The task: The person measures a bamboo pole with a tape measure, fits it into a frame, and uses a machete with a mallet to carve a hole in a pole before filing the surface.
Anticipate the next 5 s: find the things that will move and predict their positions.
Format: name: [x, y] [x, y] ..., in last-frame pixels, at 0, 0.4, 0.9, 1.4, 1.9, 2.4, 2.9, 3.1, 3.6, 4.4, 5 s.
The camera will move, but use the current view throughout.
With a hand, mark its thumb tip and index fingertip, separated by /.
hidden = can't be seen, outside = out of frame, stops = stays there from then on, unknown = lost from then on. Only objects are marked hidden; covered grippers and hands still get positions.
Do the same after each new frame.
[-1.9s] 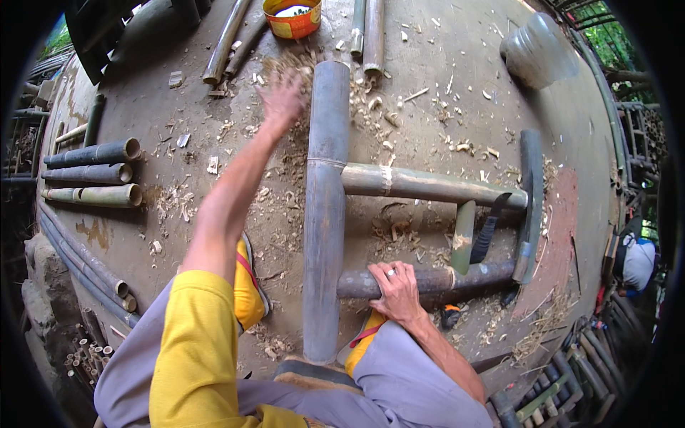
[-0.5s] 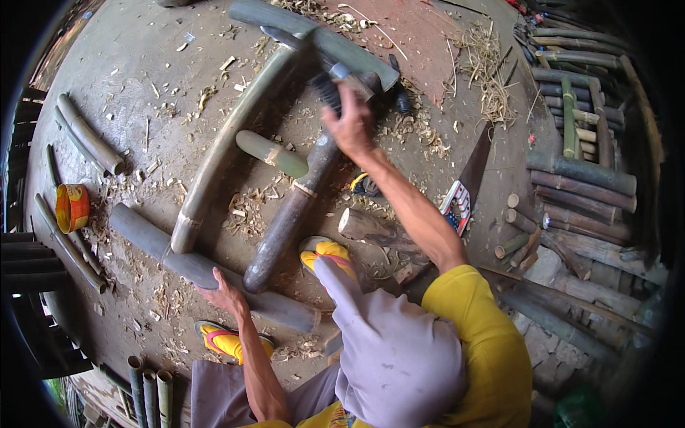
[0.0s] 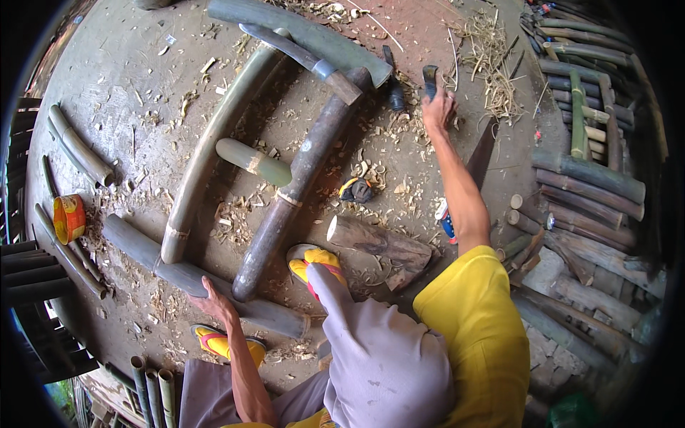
machete: [304, 60] [304, 60] [304, 60] [304, 60] [304, 60] [304, 60] [304, 60] [304, 60] [310, 59] [289, 96] [265, 137]
wooden log mallet: [380, 244] [380, 244] [380, 244] [380, 244] [380, 244] [380, 244] [374, 237] [347, 243] stops
wide black-handled chisel: [430, 86] [439, 104] stops
narrow black-handled chisel: [394, 86] [416, 76] [414, 93] stops
left hand: [206, 274]/[191, 283] [207, 274]/[192, 284] [212, 268]/[192, 285] [208, 260]/[194, 274] [209, 259]/[196, 273] [206, 258]/[196, 267] [212, 268]/[202, 270] [209, 273]/[203, 273] [193, 298]/[191, 298] [165, 364]/[181, 361] [176, 365]/[175, 348]
right hand: [427, 99]/[440, 92] [408, 93]/[424, 85] [387, 228]/[398, 202] [404, 237]/[419, 210] [407, 230]/[421, 202] [402, 231]/[416, 202] [403, 230]/[410, 196] [374, 134]/[381, 101] [328, 81]/[346, 68] [326, 134]/[342, 112] [192, 261]/[178, 250]

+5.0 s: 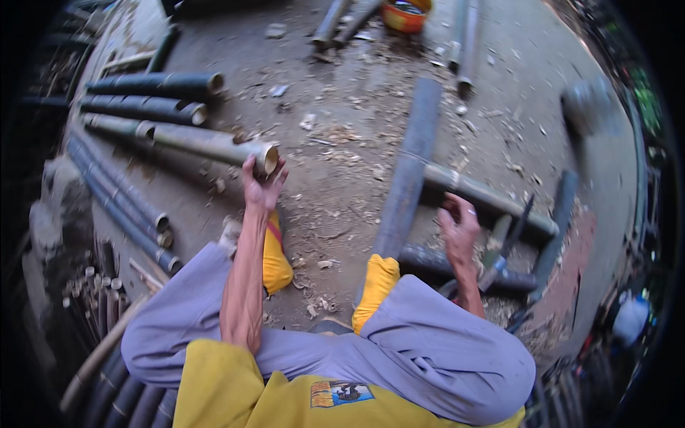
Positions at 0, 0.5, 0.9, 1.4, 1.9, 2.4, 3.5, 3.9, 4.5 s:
machete: [510, 244] [510, 244] [510, 244] [510, 244] [514, 235] [511, 225] [436, 174] [439, 172] [453, 217]
green bamboo pole with cut holes: [171, 136] [282, 219] [297, 230] [230, 134] [418, 96] [372, 70] [287, 273] [287, 270] [301, 257]
left hand: [252, 156]/[271, 150] [315, 242]/[329, 242] [241, 208]/[266, 194] [92, 133]/[156, 56] unknown
right hand: [447, 214]/[455, 198] [419, 293]/[421, 258] [447, 320]/[455, 287] [408, 226]/[432, 200] [488, 248]/[512, 243] [477, 251]/[491, 251] [406, 229]/[419, 219] [407, 228]/[421, 219] [478, 253]/[482, 237]

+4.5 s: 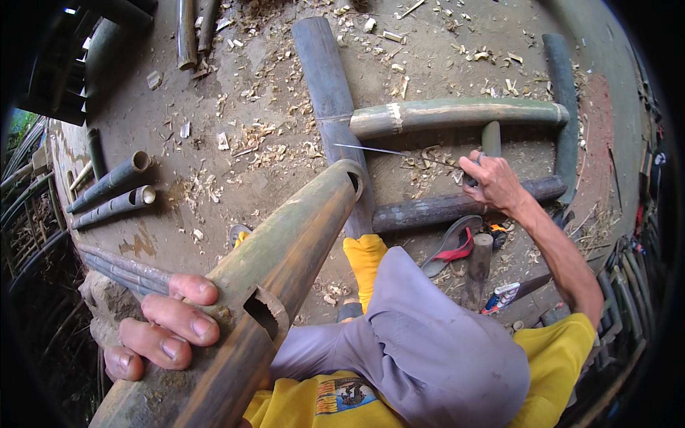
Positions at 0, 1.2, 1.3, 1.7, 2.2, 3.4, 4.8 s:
machete: [412, 156] [524, 123] [526, 123] [519, 140] stops
green bamboo pole with cut holes: [246, 300] [177, 269] [170, 254] [133, 217] [152, 215] [180, 234] [150, 227]
left hand: [207, 422]/[122, 362] [233, 422]/[124, 339] [229, 411]/[117, 325] [219, 360]/[131, 302] [217, 267]/[224, 222] [270, 231]/[281, 210] [214, 203]/[187, 221]
right hand: [466, 183]/[461, 163] [519, 169]/[534, 150] [517, 164]/[535, 147] [425, 206]/[448, 161] [435, 207]/[444, 177] [345, 240]/[332, 206] [390, 215]/[386, 196]

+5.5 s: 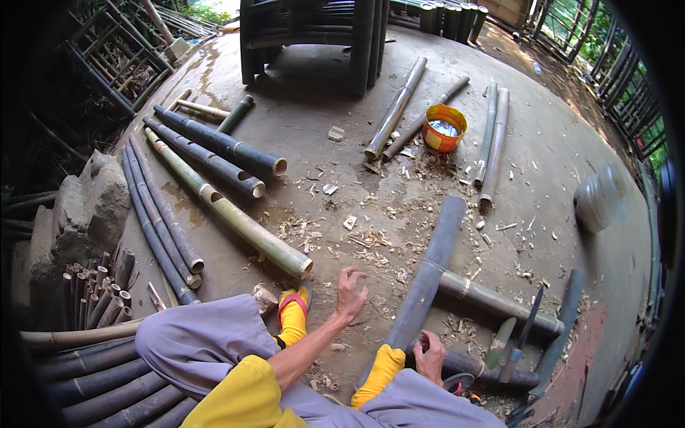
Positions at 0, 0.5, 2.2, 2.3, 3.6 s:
machete: [523, 335] [523, 335] [415, 233] [407, 225] [387, 270]
wooden log mallet: hidden hidden [448, 415] [452, 410] [495, 320]
left hand: [365, 288]/[364, 276] [372, 297]/[373, 287] [390, 283]/[391, 265] [380, 273]/[383, 256] [370, 264]/[354, 257]
right hand: [418, 346]/[423, 333] [418, 343]/[423, 331] outside/[448, 427] outside [477, 336]/[496, 313]

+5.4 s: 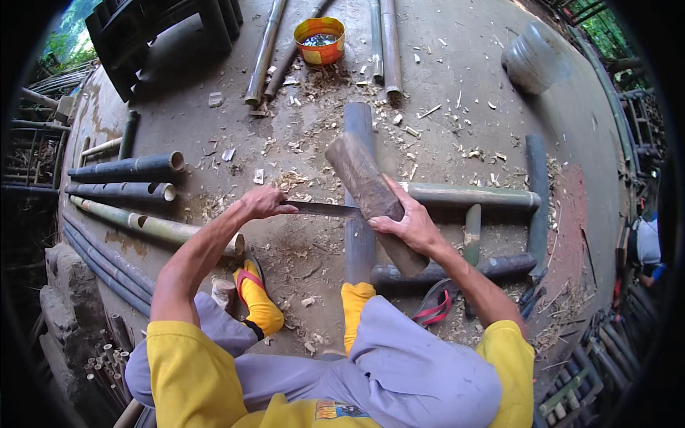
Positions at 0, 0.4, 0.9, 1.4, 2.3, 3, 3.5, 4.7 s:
machete: [310, 209] [311, 209] [322, 214] [315, 251] [311, 242] [317, 240] [303, 236] [313, 247]
wooden log mallet: [375, 203] [413, 217] [430, 230] [397, 265] [377, 258] [354, 275] [365, 257] [441, 262]
left hand: [296, 213]/[276, 209] [276, 223]/[272, 215] [271, 214]/[273, 202] [271, 251]/[272, 240] [273, 239]/[275, 230] [276, 236]/[278, 227] [283, 239]/[284, 224] [279, 253]/[279, 241]
right hand: [373, 227]/[388, 176] [405, 235]/[431, 202] [415, 245]/[444, 217] [392, 298]/[418, 262] [385, 289]/[360, 271] [385, 288]/[370, 272] [400, 275]/[399, 240] [435, 294]/[459, 264]

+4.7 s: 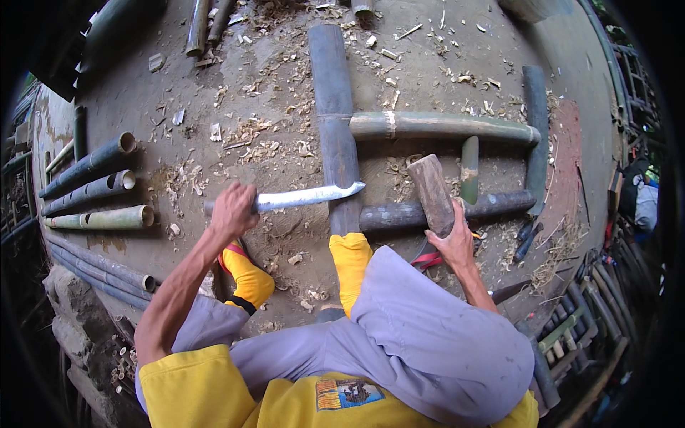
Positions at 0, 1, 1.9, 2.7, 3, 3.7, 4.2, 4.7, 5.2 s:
machete: [289, 199] outside outside [206, 71] [213, 76] [285, 150] stops
wooden log mallet: [435, 198] [437, 204] [438, 199] [438, 197] [433, 194] [391, 177] [400, 168] [353, 109] [362, 71]
orange bucket: hidden outside [254, 9] [252, 60] stops
left hand: [252, 214]/[249, 201] outside [265, 44]/[251, 38] [170, 127]/[158, 103] [170, 105]/[167, 87] [235, 168]/[230, 160] [234, 166]/[231, 160] [235, 165]/[232, 157] [235, 171]/[233, 163]
right hand: [431, 234]/[455, 200] [427, 239]/[458, 208] [427, 235]/[458, 203] [427, 231]/[458, 200] [430, 230]/[456, 198] [389, 209]/[412, 155] [395, 207]/[425, 142] [364, 146]/[372, 68] [367, 114]/[370, 36]

